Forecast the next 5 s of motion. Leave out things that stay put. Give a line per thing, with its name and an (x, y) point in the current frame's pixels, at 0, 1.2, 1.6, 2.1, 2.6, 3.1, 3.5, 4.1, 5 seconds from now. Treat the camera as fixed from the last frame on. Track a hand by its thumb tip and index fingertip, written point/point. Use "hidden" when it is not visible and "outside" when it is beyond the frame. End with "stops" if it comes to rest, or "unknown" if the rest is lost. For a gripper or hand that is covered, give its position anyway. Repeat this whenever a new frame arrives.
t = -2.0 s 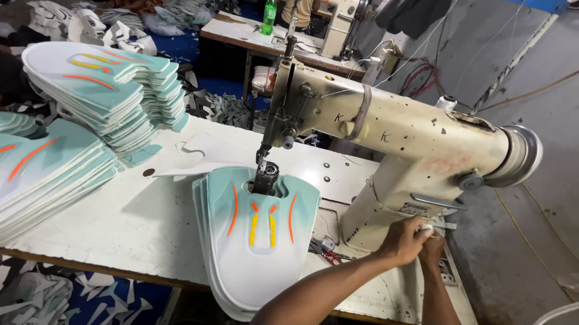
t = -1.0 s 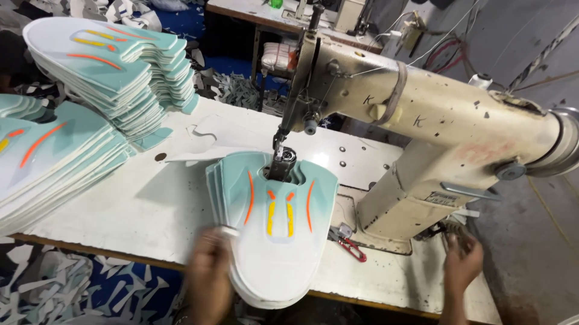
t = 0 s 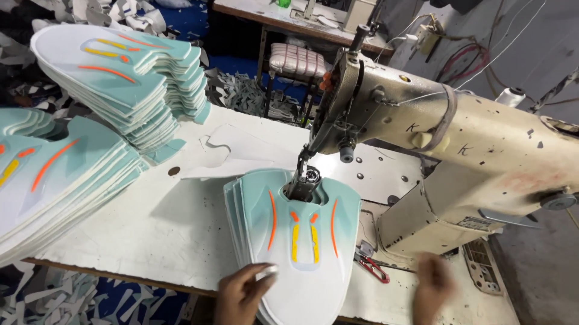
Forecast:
white thread bobbin: (269, 270) (335, 199) (341, 200) (318, 173) (305, 169) (306, 178) stops
left hand: (272, 278)/(271, 270) (249, 183)/(256, 200) (239, 192)/(238, 199) (229, 197)/(221, 204) (308, 255)/(306, 258) outside (326, 249)/(334, 252) (351, 229)/(347, 229) (336, 272)/(326, 274)
right hand: (424, 259)/(424, 256) (336, 206)/(336, 202) (340, 207)/(342, 200) (327, 183)/(323, 176) (312, 174)/(308, 172) (334, 227)/(324, 230) (341, 303)/(338, 295) (308, 169)/(308, 169) (320, 199)/(318, 197)

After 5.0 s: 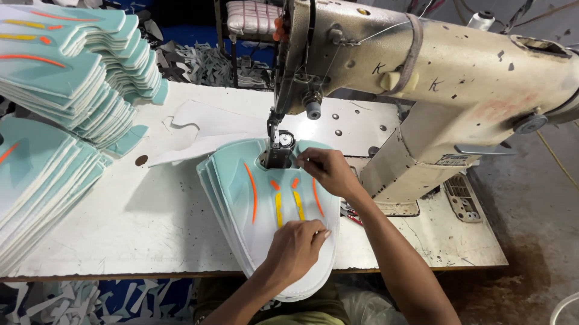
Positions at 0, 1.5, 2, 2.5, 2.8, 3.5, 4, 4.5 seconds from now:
small metal bobbin cover: (354, 209) (354, 209) (354, 209) (354, 211) (349, 205) (292, 137) (286, 140) (277, 143)
left hand: (327, 233)/(318, 236) (279, 158)/(280, 166) unknown
right hand: (301, 164)/(300, 162) (297, 183)/(294, 188) (358, 195)/(355, 191) (354, 213)/(364, 206) (345, 211)/(357, 202) (296, 141)/(297, 130) (291, 142)/(289, 133) (285, 146)/(283, 137)

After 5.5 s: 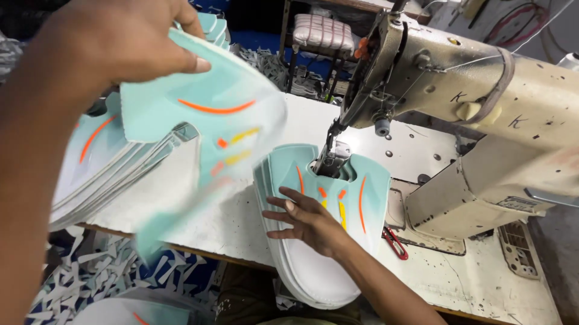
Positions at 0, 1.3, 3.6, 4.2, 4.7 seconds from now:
teal and white shoe upper: (217, 149) (339, 173) (328, 164) (329, 163) (330, 148)
left hand: (197, 61)/(184, 35) (306, 158)/(309, 144) (300, 157)/(298, 140) (288, 168)/(289, 148) (291, 154)/(292, 135)
right hand: (289, 203)/(279, 189) (380, 154)/(377, 143) unknown

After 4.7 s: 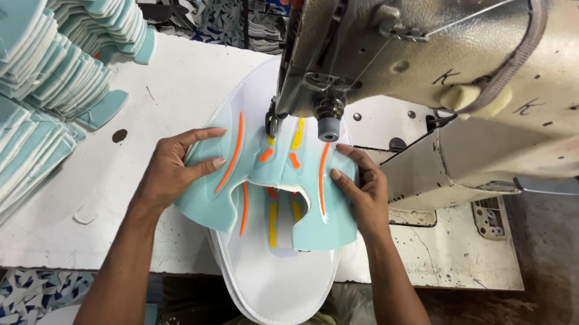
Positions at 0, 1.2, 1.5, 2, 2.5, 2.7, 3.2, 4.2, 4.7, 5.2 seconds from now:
red-handled thread snips: (361, 226) (361, 226) (361, 226) (361, 226) (361, 226) (361, 226) (361, 226) (379, 168) (377, 147) (375, 128)
teal and white shoe upper: (282, 144) (268, 117) (271, 115) (271, 115) (271, 115) (271, 115) (271, 115) (257, 54) (251, 27) (246, 34)
teal and white shoe upper: (284, 219) (284, 219) (290, 233) (300, 272) (284, 213) (280, 214) (285, 177) (285, 147) stops
left hand: (224, 166)/(225, 136) (212, 144)/(187, 107) (240, 256)/(201, 219) outside/(231, 264) (240, 217)/(232, 191) (239, 205)/(232, 179) (247, 172)/(238, 147) (212, 109)/(215, 111) (240, 40)/(232, 21) (179, 52)/(164, 46)
right hand: (333, 172)/(338, 149) (520, 211)/(521, 199) (374, 257)/(383, 243) (358, 274)/(381, 242) (341, 221)/(348, 203) (332, 215)/(335, 198) (357, 188)/(359, 172) (374, 177)/(385, 176) (330, 106)/(335, 111) (357, 130)/(371, 134)

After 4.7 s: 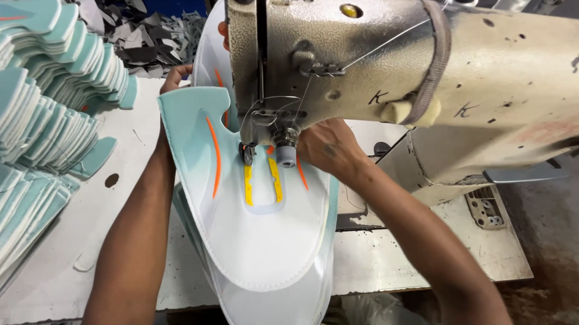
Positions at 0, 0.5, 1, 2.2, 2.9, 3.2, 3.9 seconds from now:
red-handled thread snips: (354, 165) (350, 146) (348, 185) (338, 203) hidden hidden (362, 209)
teal and white shoe upper: (261, 177) (261, 177) (265, 190) (267, 170) (278, 177) (279, 173) (265, 203)
left hand: (208, 86)/(199, 70) (155, 103)/(141, 99) (242, 239)/(230, 205) (227, 183)/(230, 153) (243, 216)/(232, 184) (240, 203)/(236, 173) (210, 219)/(200, 180)
right hand: (301, 134)/(307, 137) (329, 153)/(344, 154) (313, 196)/(311, 177) (305, 206)/(304, 190) (335, 261)/(324, 256) (327, 144)/(333, 133) (327, 212)/(327, 202)

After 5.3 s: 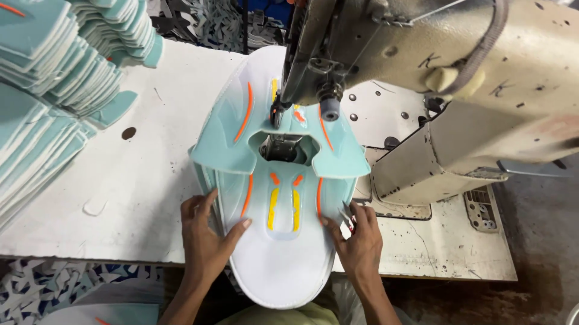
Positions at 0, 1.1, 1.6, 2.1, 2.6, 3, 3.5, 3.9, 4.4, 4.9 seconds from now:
red-handled thread snips: (349, 218) (363, 188) (361, 164) (363, 143) (376, 129) (372, 134) (368, 140) (365, 145) (359, 129) (357, 117)
teal and white shoe upper: (285, 97) (285, 97) (285, 97) (285, 97) (269, 82) (260, 12) (261, 3) hidden hidden hidden
teal and white shoe upper: (284, 205) (282, 178) (284, 154) (285, 141) (283, 127) (283, 127) (283, 127) (291, 144) (287, 126) (288, 113)
left hand: (247, 225)/(213, 189) (246, 158)/(237, 136) (250, 133)/(243, 112) (248, 119)/(236, 98) (218, 84)/(217, 74) (217, 28)/(232, 23) (218, 29)/outside (259, 183)/(244, 144) (268, 161)/(257, 131) (268, 138)/(260, 107)
right hand: (324, 220)/(350, 203) (332, 185)/(347, 162) (335, 158)/(347, 141) (334, 137)/(346, 122) (362, 137)/(367, 124) (330, 88)/(334, 93) (316, 88)/(318, 80) (345, 151)/(344, 130) (330, 135)/(331, 120) (332, 123)/(334, 111)

